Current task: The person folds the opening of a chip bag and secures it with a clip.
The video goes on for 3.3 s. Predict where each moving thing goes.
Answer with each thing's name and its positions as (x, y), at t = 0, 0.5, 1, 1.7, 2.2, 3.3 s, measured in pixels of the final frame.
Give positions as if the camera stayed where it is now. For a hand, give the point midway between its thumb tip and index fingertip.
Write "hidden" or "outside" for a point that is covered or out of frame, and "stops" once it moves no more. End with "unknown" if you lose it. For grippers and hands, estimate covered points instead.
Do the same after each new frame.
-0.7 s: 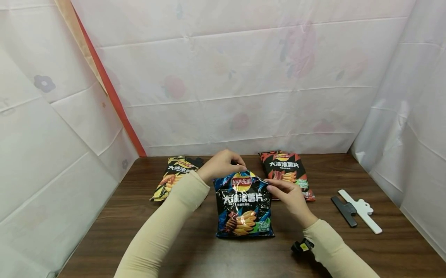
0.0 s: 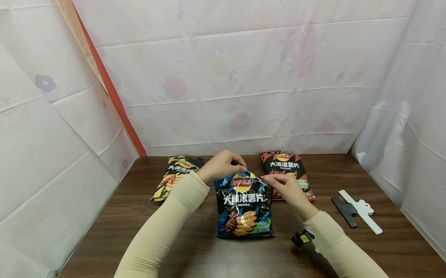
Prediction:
right hand: (259, 178) (256, 185) (256, 186) (256, 189) (255, 188) (259, 187)

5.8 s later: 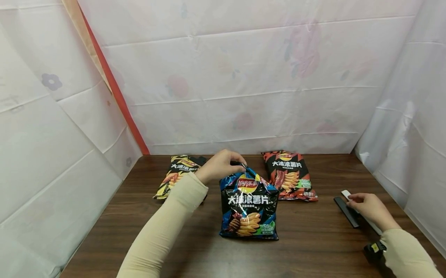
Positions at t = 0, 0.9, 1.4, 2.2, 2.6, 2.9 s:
black bag clip: (347, 212) (347, 211) (346, 211) (334, 189) (318, 176) (307, 171)
right hand: (345, 200) (346, 204) (342, 201) (327, 178) (314, 169) (302, 163)

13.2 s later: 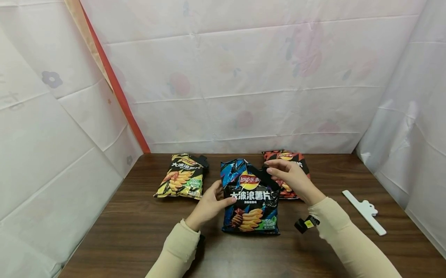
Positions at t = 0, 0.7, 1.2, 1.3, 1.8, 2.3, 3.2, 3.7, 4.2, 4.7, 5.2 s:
blue chip bag: (250, 198) (250, 198) (249, 198) (249, 198) (246, 195) (245, 193) (242, 184) (241, 179) stops
black bag clip: (264, 177) (264, 177) (264, 177) (263, 177) (260, 173) (258, 170) (255, 162) (252, 158) (251, 158) (248, 158) (247, 159)
right hand: (261, 166) (266, 185) (260, 198) (260, 198) (256, 196) (255, 191) (251, 180) (249, 174) (249, 172) stops

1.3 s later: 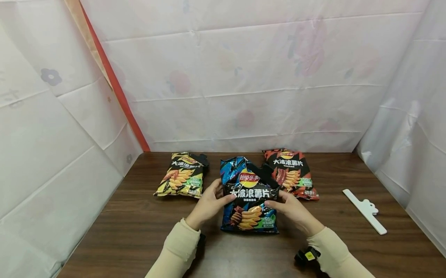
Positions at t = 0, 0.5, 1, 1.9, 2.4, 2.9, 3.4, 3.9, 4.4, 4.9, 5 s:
blue chip bag: (249, 196) (246, 194) (245, 191) (242, 182) (241, 177) (240, 176) stops
black bag clip: (263, 175) (260, 171) (258, 168) (255, 161) (252, 157) (251, 156) (248, 156) stops
left hand: (226, 186) (222, 183) (220, 182) (219, 185) (218, 179) (217, 176) (216, 173) stops
right hand: (260, 197) (256, 195) (255, 189) (251, 179) (249, 173) (250, 171) stops

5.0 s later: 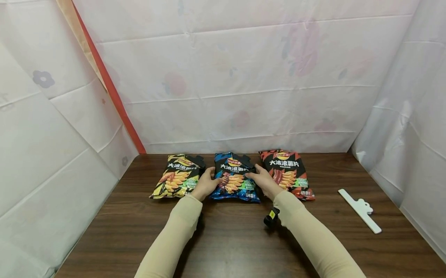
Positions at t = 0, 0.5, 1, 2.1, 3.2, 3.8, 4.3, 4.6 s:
left hand: (212, 173) (214, 169) (229, 166) (264, 181) (271, 180) (271, 183) stops
right hand: (245, 169) (247, 169) (261, 163) (302, 167) (301, 172) (302, 172) (302, 174) (301, 176)

